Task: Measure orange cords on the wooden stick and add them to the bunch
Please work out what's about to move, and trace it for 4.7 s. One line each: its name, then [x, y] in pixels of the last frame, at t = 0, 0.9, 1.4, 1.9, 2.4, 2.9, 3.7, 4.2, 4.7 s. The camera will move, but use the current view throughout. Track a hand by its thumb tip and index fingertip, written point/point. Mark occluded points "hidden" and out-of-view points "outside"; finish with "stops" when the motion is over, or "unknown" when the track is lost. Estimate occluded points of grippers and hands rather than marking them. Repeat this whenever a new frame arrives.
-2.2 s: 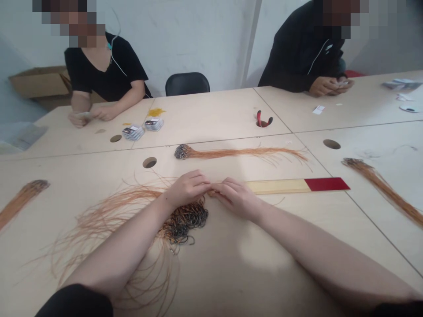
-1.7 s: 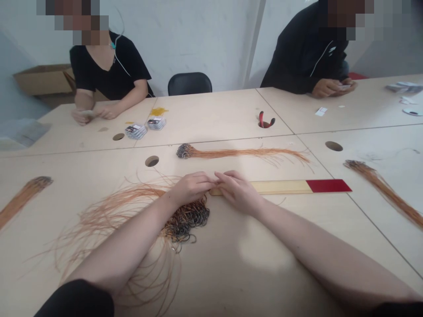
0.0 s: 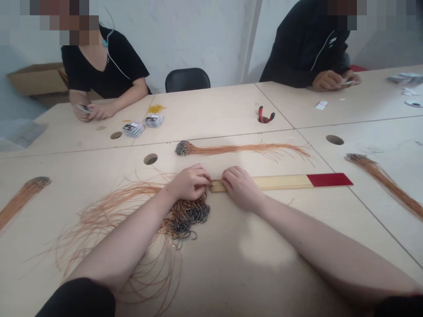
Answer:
orange cord with metal hook: [223, 181] [257, 176] [260, 182] stops
left hand: [203, 185]/[212, 189] [202, 185]/[211, 190] [203, 185]/[210, 190] [203, 185]/[210, 190] [205, 183]/[214, 182] [208, 173]/[211, 167] [209, 186]/[218, 177] [210, 185]/[214, 178] [210, 183]/[214, 178]
right hand: [223, 181]/[223, 183] [274, 167]/[274, 159] [220, 194]/[212, 183] [220, 192]/[215, 181] [221, 191]/[218, 183] [221, 187]/[216, 176] [219, 190]/[213, 176] stops

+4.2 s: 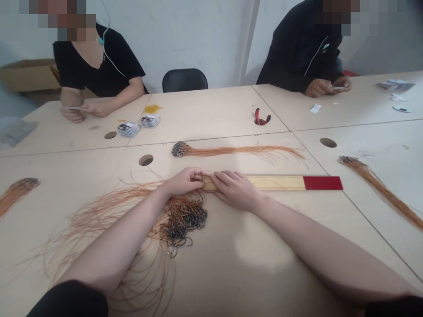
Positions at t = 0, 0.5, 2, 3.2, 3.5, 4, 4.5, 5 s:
right hand: [216, 191]/[210, 176] [217, 191]/[208, 178] [220, 189]/[211, 177] [220, 189]/[210, 176] [221, 189]/[209, 177] [220, 189]/[209, 178] [218, 192]/[210, 176] [215, 178]/[216, 181]

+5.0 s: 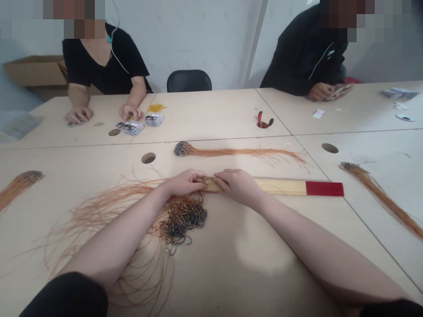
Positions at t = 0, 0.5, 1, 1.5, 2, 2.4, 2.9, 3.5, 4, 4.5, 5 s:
wooden stick with red end: [274, 187] [272, 187] [274, 189] [274, 190] [275, 191] [275, 191] [276, 190] [279, 190] [283, 191] [283, 191] [277, 186]
right hand: [217, 178]/[217, 181] [215, 188]/[220, 186] [217, 184]/[221, 188] [217, 181]/[221, 186] [218, 182]/[222, 186] [217, 181]/[222, 186] [218, 181]/[222, 186] [220, 180]/[223, 184] [221, 184]/[226, 187] [221, 183]/[224, 185] [222, 181]/[220, 184]

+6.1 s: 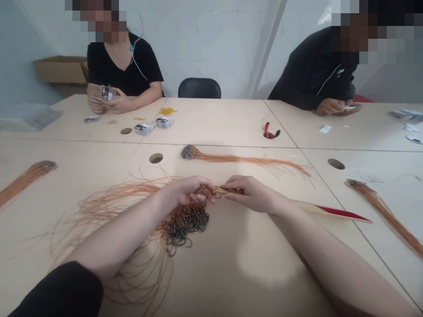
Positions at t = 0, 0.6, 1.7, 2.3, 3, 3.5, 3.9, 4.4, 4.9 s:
wooden stick with red end: [290, 203] [278, 188] [279, 190] [291, 169] [279, 192] [281, 194] stops
orange cord with metal hook: [271, 192] [267, 186] [268, 187] [280, 195] [271, 189] [268, 191] [263, 192] stops
left hand: [215, 189]/[215, 196] [220, 191]/[219, 193] [219, 185]/[217, 191] [217, 182]/[216, 179] [217, 186]/[213, 177] [212, 177]/[211, 172] [207, 174]/[209, 173] stops
right hand: [226, 196]/[223, 197] [231, 196]/[222, 183] [229, 196]/[223, 186] [269, 176]/[267, 159] [232, 204]/[225, 189] [227, 199]/[222, 187] [223, 201]/[220, 190] [222, 199]/[222, 191] [224, 195]/[220, 195]

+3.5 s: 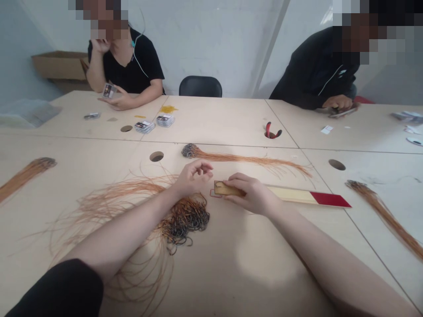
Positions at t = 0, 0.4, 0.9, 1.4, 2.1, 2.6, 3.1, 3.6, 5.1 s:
orange cord with metal hook: [270, 190] [264, 192] [264, 193] [264, 194] [264, 193] [264, 192] [264, 192] [264, 192] [242, 160]
left hand: [213, 176]/[212, 171] [208, 173]/[209, 172] [208, 174]/[209, 174] [208, 175]/[209, 174] [207, 175]/[209, 174] [211, 180]/[213, 179] [215, 185]/[221, 179] [214, 181]/[219, 174] [191, 167]/[192, 148]
right hand: [228, 198]/[223, 186] [223, 200]/[221, 189] [223, 198]/[223, 190] [225, 194]/[221, 194] [226, 196]/[218, 194] [229, 190]/[220, 181] [229, 190]/[220, 180] [229, 191]/[221, 182] [267, 168]/[263, 170]

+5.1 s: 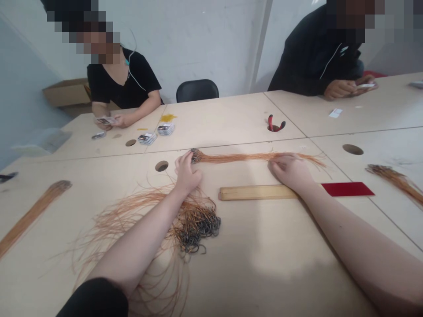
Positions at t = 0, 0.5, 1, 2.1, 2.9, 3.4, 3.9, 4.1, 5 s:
right hand: [275, 164]/[271, 165] [276, 163]/[272, 162] [276, 163]/[272, 161] [276, 163]/[273, 161] [276, 162]/[272, 160] [226, 219]/[223, 216] [227, 235]/[226, 232] [227, 234]/[218, 227] [235, 200]/[222, 196]

